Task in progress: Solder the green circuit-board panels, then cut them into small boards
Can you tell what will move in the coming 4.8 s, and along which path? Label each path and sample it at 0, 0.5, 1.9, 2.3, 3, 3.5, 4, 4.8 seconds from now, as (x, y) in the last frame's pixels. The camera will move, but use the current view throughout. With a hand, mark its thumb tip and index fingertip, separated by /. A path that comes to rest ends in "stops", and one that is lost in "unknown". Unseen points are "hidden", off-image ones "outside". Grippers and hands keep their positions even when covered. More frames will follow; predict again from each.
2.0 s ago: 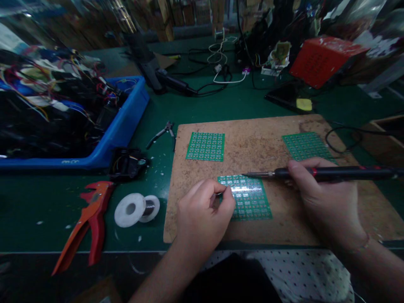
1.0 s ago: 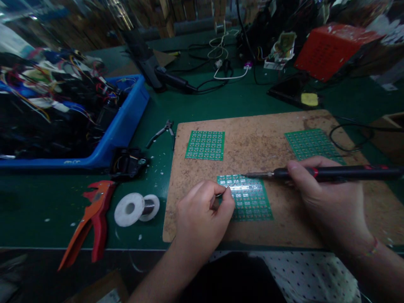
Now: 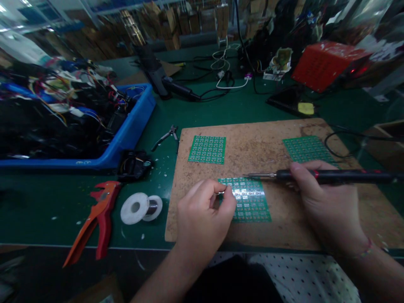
left hand: (224, 188)/(225, 198) (228, 188)/(228, 198) (228, 188)/(230, 197) (231, 188)/(231, 196) (232, 187)/(232, 195) (232, 187)/(233, 194) (234, 187)/(235, 193) (227, 187)/(226, 186)
right hand: (291, 165)/(293, 174) (287, 166)/(290, 175) (291, 165)/(293, 174) (289, 166)/(291, 175) (288, 165)/(290, 175) (293, 164)/(294, 175) (289, 166)/(293, 175) (300, 164)/(299, 175)

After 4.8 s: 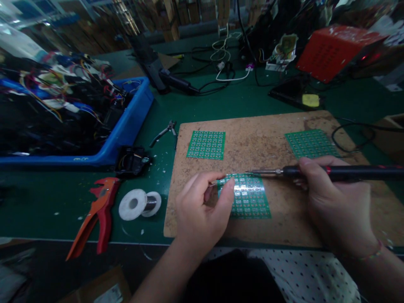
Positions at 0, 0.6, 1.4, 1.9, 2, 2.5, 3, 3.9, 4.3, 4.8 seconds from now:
black and red soldering iron: (333, 173) (323, 178) (321, 179) (320, 177) stops
thin solder wire: (231, 177) (232, 186) (234, 186) (235, 186) (235, 185) (236, 185) (238, 185) (240, 186) stops
left hand: (225, 183)/(224, 183) (228, 192)/(227, 200) (228, 193)/(228, 200) (229, 193)/(229, 201) (230, 193)/(229, 200) (231, 191)/(231, 200) (234, 193)/(234, 201) (236, 195)/(236, 202) stops
right hand: (303, 159)/(302, 170) (291, 166)/(296, 176) (288, 168)/(293, 177) (288, 166)/(292, 176) (289, 166)/(293, 176) (294, 164)/(297, 174) (290, 165)/(294, 175) (288, 165)/(293, 175) (292, 166)/(295, 175) (292, 165)/(296, 175)

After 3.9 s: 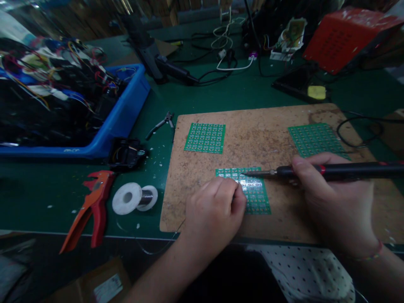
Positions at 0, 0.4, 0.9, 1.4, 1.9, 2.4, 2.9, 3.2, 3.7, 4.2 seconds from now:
black and red soldering iron: (328, 171) (331, 171) (329, 171) (330, 171) (338, 171) (334, 172) stops
thin solder wire: (240, 181) (241, 181) (241, 180) (242, 180) (239, 176) (234, 178) (231, 178) (231, 178) (238, 182) (239, 182)
left hand: (236, 190)/(235, 198) (236, 191)/(236, 197) (237, 189)/(236, 196) (239, 189)/(237, 196) (234, 189)/(237, 183) (228, 188)/(228, 189) (225, 186)/(226, 188) (226, 185)/(227, 189) (235, 189)/(235, 198) (235, 189)/(236, 196)
right hand: (292, 160)/(297, 170) (296, 160)/(299, 170) (296, 159)/(299, 170) (296, 160)/(299, 170) (304, 157)/(307, 170) (299, 161)/(302, 172) stops

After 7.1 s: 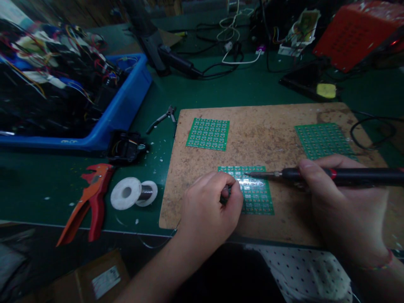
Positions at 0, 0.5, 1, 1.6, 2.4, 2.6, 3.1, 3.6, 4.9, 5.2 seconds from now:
black and red soldering iron: (338, 176) (338, 176) (341, 176) (339, 176) (339, 177) (341, 177) stops
left hand: (234, 186)/(234, 193) (234, 184)/(234, 192) (236, 185)/(236, 192) (237, 185)/(237, 193) (238, 183)/(239, 190) (228, 184)/(232, 180) (237, 189)/(237, 196) (237, 187)/(237, 195) (238, 186)/(238, 192) (240, 185)/(240, 191)
right hand: (301, 162)/(304, 172) (302, 161)/(304, 173) (305, 160)/(307, 172) (303, 161)/(306, 173) (303, 161)/(306, 173) (305, 161)/(309, 173) (311, 160)/(313, 173) (307, 161)/(308, 173) (311, 159)/(313, 173) (307, 161)/(310, 173)

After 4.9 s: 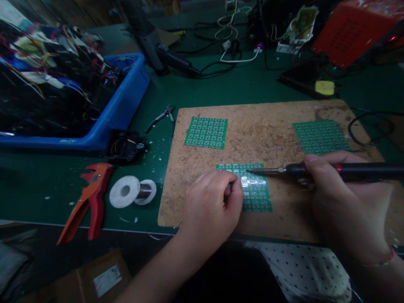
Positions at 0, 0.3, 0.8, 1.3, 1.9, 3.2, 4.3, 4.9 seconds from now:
black and red soldering iron: (343, 171) (340, 172) (340, 172) (340, 172) (387, 188) (341, 188) (346, 189) (343, 189)
thin solder wire: (241, 176) (241, 176) (241, 176) (233, 173) (218, 187) (238, 187) (239, 184) (240, 184)
left hand: (236, 183)/(236, 190) (237, 182)/(238, 189) (238, 182)/(238, 187) (228, 183)/(231, 180) (214, 197)/(216, 200) (232, 194)/(231, 202) (234, 189)/(234, 193) (235, 190)/(234, 196)
right hand: (307, 156)/(310, 169) (304, 157)/(307, 170) (304, 156)/(305, 168) (304, 158)/(307, 170) (343, 163)/(337, 180) (302, 173)/(306, 180) (307, 172)/(308, 179) (305, 173)/(308, 180)

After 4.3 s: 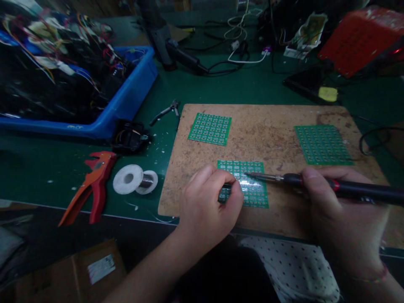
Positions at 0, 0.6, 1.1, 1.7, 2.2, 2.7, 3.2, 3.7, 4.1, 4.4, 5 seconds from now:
black and red soldering iron: (340, 189) (337, 188) (337, 188) (343, 189) (341, 188) (339, 188) (339, 188) (349, 187) (346, 188) stops
thin solder wire: (239, 178) (240, 179) (240, 178) (240, 178) (242, 178) (243, 178) (244, 178) (227, 180) (243, 180) stops
left hand: (234, 183)/(234, 187) (234, 184)/(234, 191) (234, 183)/(234, 189) (233, 183)/(232, 189) (236, 183)/(235, 189) (236, 184)/(237, 190) (238, 184)/(237, 189) (226, 184)/(227, 182) (238, 187)/(238, 192) stops
right hand: (304, 171)/(305, 179) (303, 172)/(305, 179) (301, 171)/(304, 179) (306, 171)/(308, 179) (304, 169)/(307, 178) (302, 172)/(305, 179) (302, 171)/(306, 179) (313, 168)/(312, 176) (311, 170)/(311, 177) stops

